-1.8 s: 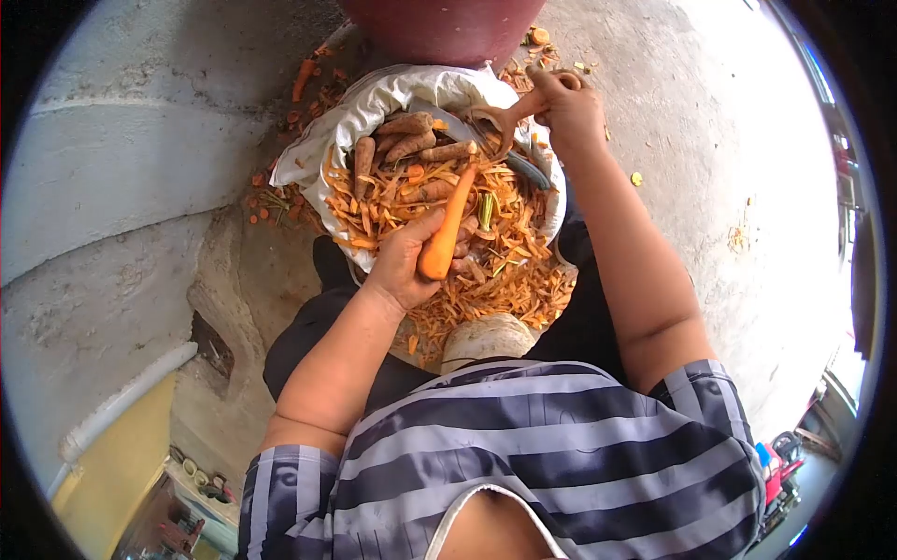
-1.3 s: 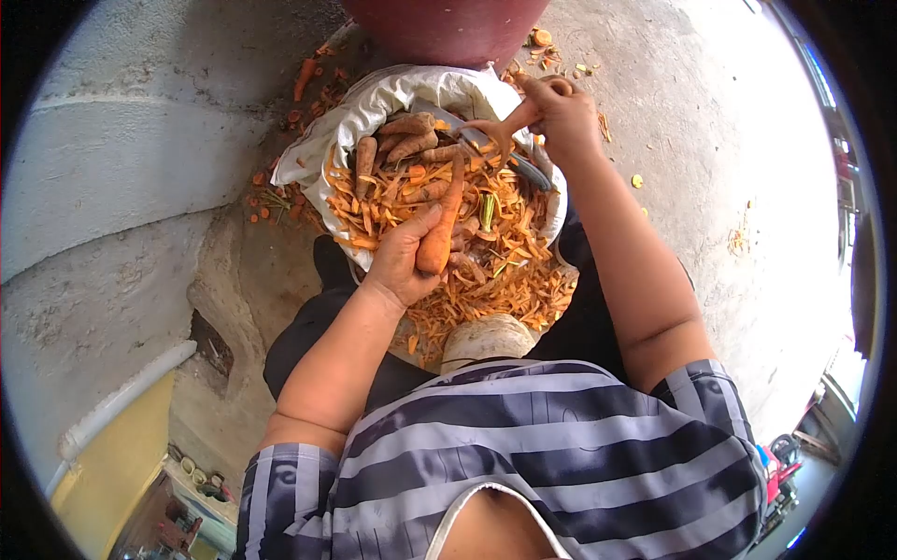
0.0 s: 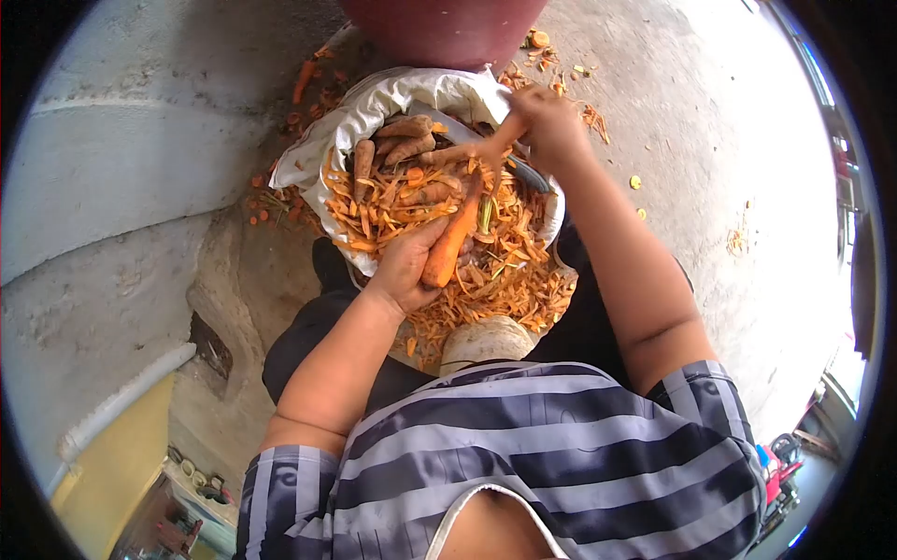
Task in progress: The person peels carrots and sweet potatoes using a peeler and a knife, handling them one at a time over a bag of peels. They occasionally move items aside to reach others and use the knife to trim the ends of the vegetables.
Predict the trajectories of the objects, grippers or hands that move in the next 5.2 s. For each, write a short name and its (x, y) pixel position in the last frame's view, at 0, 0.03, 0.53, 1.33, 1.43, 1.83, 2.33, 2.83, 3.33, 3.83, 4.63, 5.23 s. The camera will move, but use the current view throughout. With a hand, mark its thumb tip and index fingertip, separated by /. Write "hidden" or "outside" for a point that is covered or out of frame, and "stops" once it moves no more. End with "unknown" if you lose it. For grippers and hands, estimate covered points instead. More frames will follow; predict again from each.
orange-brown Y-shaped peeler: (498, 141) (511, 125) (510, 133) (512, 131) (500, 144) (521, 123) (516, 128) (503, 143) (514, 135) (502, 148) hidden hidden
left hand: (440, 213)/(466, 217) (441, 214)/(467, 217) (439, 212)/(468, 218) (440, 212)/(472, 217) (441, 209)/(468, 212) (440, 213)/(471, 218) (438, 212)/(465, 215) (442, 213)/(470, 224) (444, 215)/(468, 220) (396, 189)/(409, 196) (345, 248)/(358, 245) (345, 245)/(351, 243)
right hand: (507, 96)/(509, 107) (527, 76)/(528, 89) (519, 86)/(526, 95) (523, 83)/(523, 96) (507, 94)/(513, 106) (536, 79)/(539, 90) (533, 80)/(533, 92) (515, 96)/(516, 106) (522, 89)/(528, 96) (504, 105)/(516, 120) (468, 333)/(463, 329) (458, 348)/(453, 349)

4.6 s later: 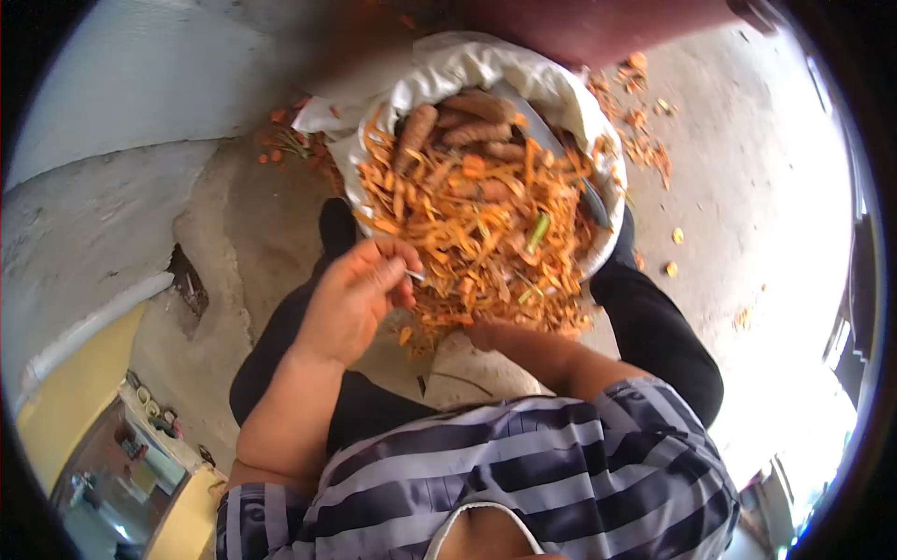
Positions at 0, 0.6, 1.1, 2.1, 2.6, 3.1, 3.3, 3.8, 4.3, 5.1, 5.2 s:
slender tapered carrot: hidden hidden (471, 291) (547, 289) (554, 274) (552, 281) (546, 293) (538, 293) (504, 266) (511, 247) (525, 258)
orange-brown Y-shaped peeler: hidden hidden (510, 359) (640, 192) (582, 268) (579, 281) (673, 194) (681, 195) (556, 193) (450, 186) (450, 186)
large black-handled knife: (547, 141) (547, 141) (547, 141) (547, 141) (547, 141) (547, 141) (547, 141) (547, 141) (547, 141) (602, 195) (606, 209)
left hand: (393, 262)/(410, 259) (399, 262)/(406, 260) (449, 269)/(485, 272) (559, 244)/(581, 255) (545, 240)/(570, 264) (555, 243)/(582, 263) (548, 258)/(571, 286) (542, 264)/(568, 268) (512, 250)/(532, 247) (513, 280)/(507, 238) (526, 288)/(520, 246)
right hand: (474, 345)/(468, 338) (463, 363)/(456, 360) (500, 354)/(472, 303) (678, 142)/(675, 143) (626, 203)/(621, 211) (608, 232)/(609, 235) (704, 151)/(699, 170) (717, 157)/(711, 167) (618, 147)/(595, 162) (620, 245)/(626, 222) (623, 257)/(620, 247)

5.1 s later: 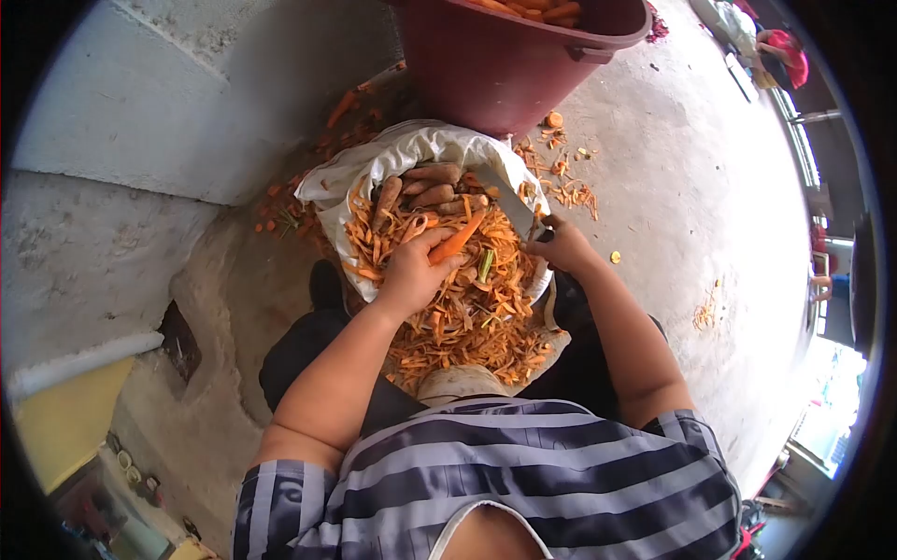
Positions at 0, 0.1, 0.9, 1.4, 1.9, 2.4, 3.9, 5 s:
slender tapered carrot: (455, 241) (464, 243) (481, 239) (460, 253) (453, 252) (461, 219) (464, 225) hidden
large black-handled knife: (519, 214) (522, 222) (498, 211) (494, 218) (460, 229) (484, 201) (475, 203) (464, 255)
left hand: (459, 259)/(452, 238) (467, 261)/(460, 238) (475, 253)/(480, 229) (470, 244)/(464, 236) (454, 222)/(467, 228) (449, 212)/(433, 219) (467, 239)/(460, 215) (430, 159)/(427, 163)
right hand: (537, 243)/(541, 230) (540, 249)/(540, 247) (500, 218)/(509, 249) (483, 241)/(500, 246) (458, 278)/(497, 246) (484, 214)/(490, 242) (474, 225)/(490, 261) (481, 281)/(496, 262)

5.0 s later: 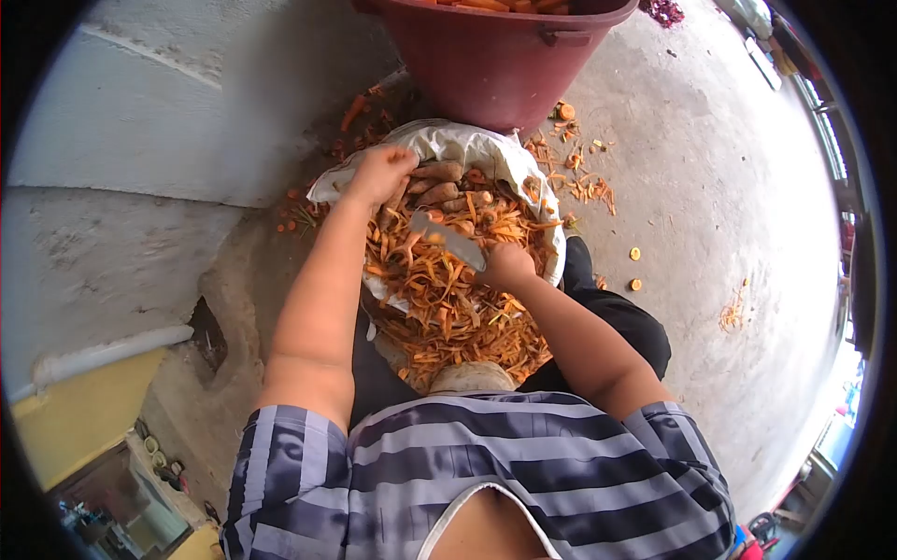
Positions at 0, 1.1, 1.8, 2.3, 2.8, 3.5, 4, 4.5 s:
thick carrot: (397, 189) (375, 185) (343, 205) (308, 222) (338, 223) (433, 226) (428, 234) (431, 243)
orange-brown Y-shaped peeler: (409, 246) (409, 246) (409, 246) (391, 242) (413, 245) (429, 224) (423, 236) (429, 232)
large black-handled knife: (467, 252) (463, 265) (455, 243) (462, 192) stops
left hand: (415, 160)/(415, 163) (361, 188)/(352, 183) (346, 216)/(354, 201) (306, 215)/(320, 216) (325, 205)/(348, 204) (425, 204)/(443, 207) (415, 216)/(437, 223) (426, 221)/(449, 228)
right hand: (474, 277)/(492, 258) (511, 232)/(519, 220) (495, 241)/(485, 227) (422, 237)/(412, 226) (440, 252)/(445, 230) (455, 192)/(460, 187) (451, 196)/(454, 194) (455, 194)/(462, 191)

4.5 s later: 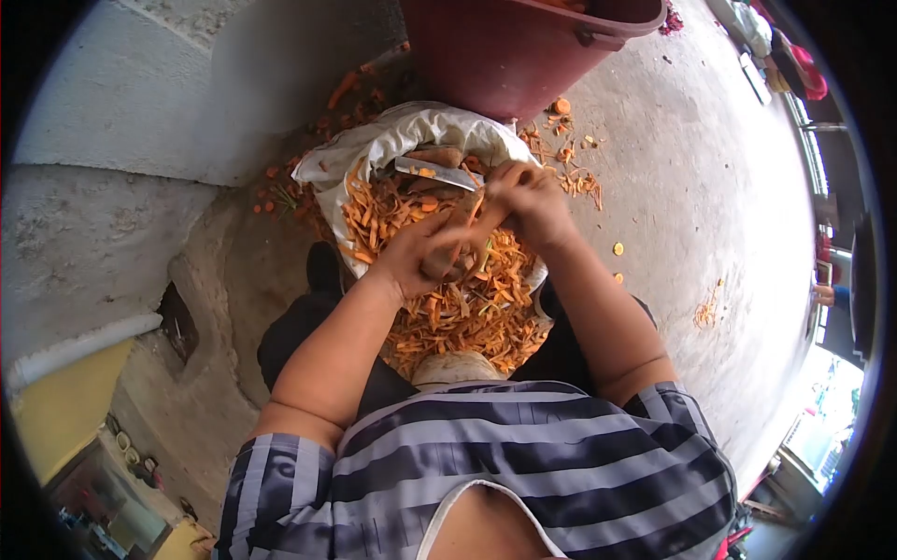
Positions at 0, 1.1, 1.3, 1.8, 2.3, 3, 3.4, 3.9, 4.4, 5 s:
thick carrot: (453, 234) (449, 244) (454, 257) (454, 260) (453, 252) (456, 239) (454, 244) (456, 250) (456, 255) (462, 264)
orange-brown Y-shaped peeler: (484, 227) (474, 246) (513, 183) (495, 203) (519, 181) (485, 231) (522, 174) (528, 176) (479, 246) (497, 220)
left hand: (446, 210)/(469, 219) (446, 216)/(471, 224) (458, 225)/(477, 236) (457, 225)/(478, 236) (456, 214)/(481, 226) (456, 215)/(476, 220) (454, 213)/(475, 228) (455, 217)/(481, 229) (456, 218)/(479, 226) (465, 223)/(487, 236)
right hand: (490, 185)/(494, 182) (474, 205)/(477, 196) (525, 151)/(527, 159) (498, 166)/(500, 173) (531, 141)/(527, 148) (478, 201)/(480, 189) (539, 137)/(541, 143) (544, 132)/(545, 137) (470, 215)/(473, 210) (492, 180)/(495, 183)

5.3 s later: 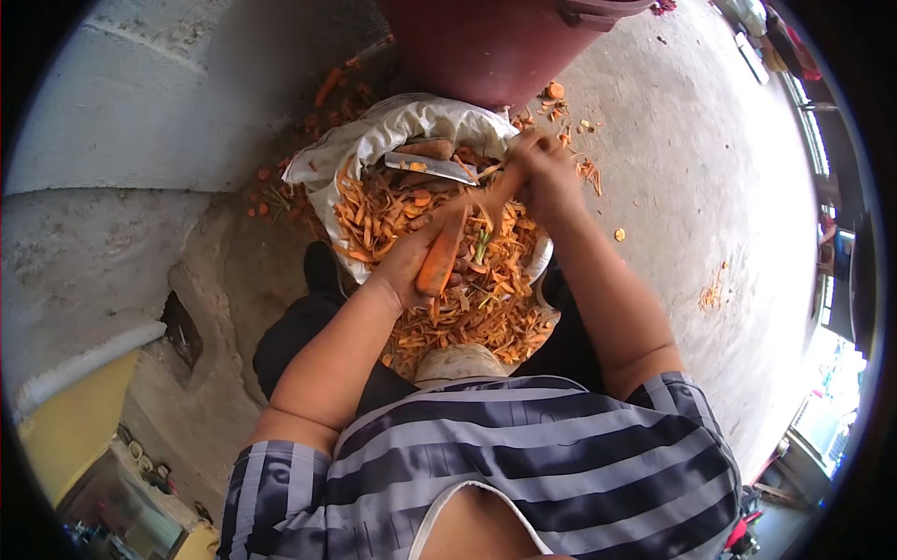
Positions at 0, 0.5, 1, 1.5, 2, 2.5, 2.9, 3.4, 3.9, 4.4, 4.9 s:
thick carrot: (443, 252) (441, 250) (445, 252) (447, 262) (418, 249) (391, 242) (416, 246) (438, 227) (428, 209) (419, 234) (428, 214)
orange-brown Y-shaped peeler: (502, 190) (505, 178) (508, 184) (504, 188) (448, 183) (376, 206) hidden hidden hidden hidden hidden
large black-handled knife: (455, 172) (455, 172) (455, 172) (455, 172) (455, 172) (449, 180) (465, 195) (448, 188) (446, 181) (423, 203) (438, 183)
left hand: (440, 215)/(467, 229) (444, 213)/(470, 222) (439, 218)/(464, 226) (451, 228)/(466, 242) (412, 215)/(434, 228) (397, 223)/(409, 211) (422, 243)/(426, 214) (450, 245)/(455, 218) (437, 213)/(428, 198) (413, 194)/(430, 192) (406, 181)/(422, 191)
right hand: (511, 135)/(513, 145) (515, 134)/(520, 142) (514, 137)/(517, 147) (509, 135)/(512, 142) (468, 153)/(460, 171) (474, 190)/(478, 176) (461, 231)/(487, 215) (448, 225)/(482, 223) (445, 214)/(472, 218) (423, 265)/(462, 213) (430, 227)/(455, 215)

